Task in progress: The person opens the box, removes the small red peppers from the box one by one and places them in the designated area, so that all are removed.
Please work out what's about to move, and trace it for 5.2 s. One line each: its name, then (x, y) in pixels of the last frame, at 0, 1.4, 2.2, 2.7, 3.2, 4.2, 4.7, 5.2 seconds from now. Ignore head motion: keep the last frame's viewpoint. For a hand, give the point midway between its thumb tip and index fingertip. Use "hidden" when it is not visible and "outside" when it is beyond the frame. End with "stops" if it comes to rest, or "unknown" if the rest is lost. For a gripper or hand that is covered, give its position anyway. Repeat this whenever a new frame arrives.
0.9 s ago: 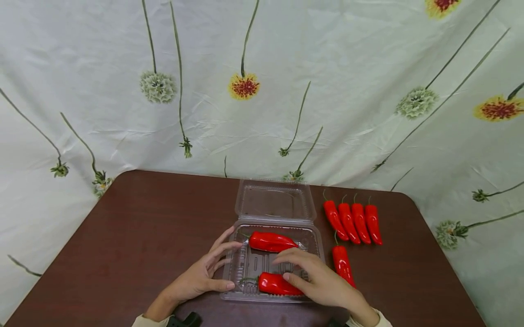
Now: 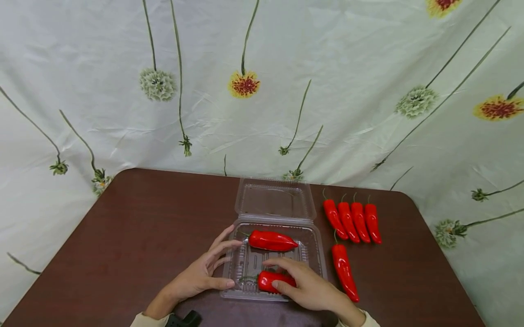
red pepper: (281, 283) (284, 266) (307, 253) (324, 247) (347, 242) (366, 250) (370, 255) (371, 263)
right hand: (256, 272) (266, 248) (287, 234) (302, 230) (328, 223) (348, 229) (349, 232) (345, 246)

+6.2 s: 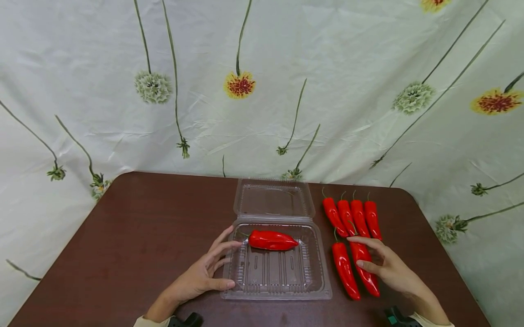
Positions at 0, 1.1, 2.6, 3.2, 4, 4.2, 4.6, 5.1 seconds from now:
right hand: (340, 250) (342, 253) (345, 252) (343, 248) (311, 241) (298, 237) (277, 235) (253, 241)

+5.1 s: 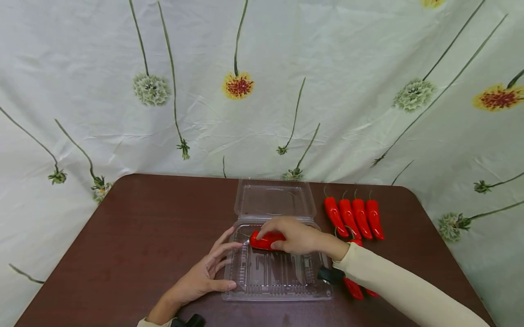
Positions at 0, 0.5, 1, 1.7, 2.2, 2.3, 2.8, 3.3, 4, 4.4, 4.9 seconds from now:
red pepper: (273, 242) (272, 244) (273, 248) (273, 258) (274, 259) (273, 256) (291, 243) (332, 238) (376, 255) (382, 265) (380, 268)
right hand: (254, 242) (257, 246) (256, 250) (257, 260) (257, 259) (258, 257) (275, 241) (319, 234) (359, 246) (366, 254) (364, 258)

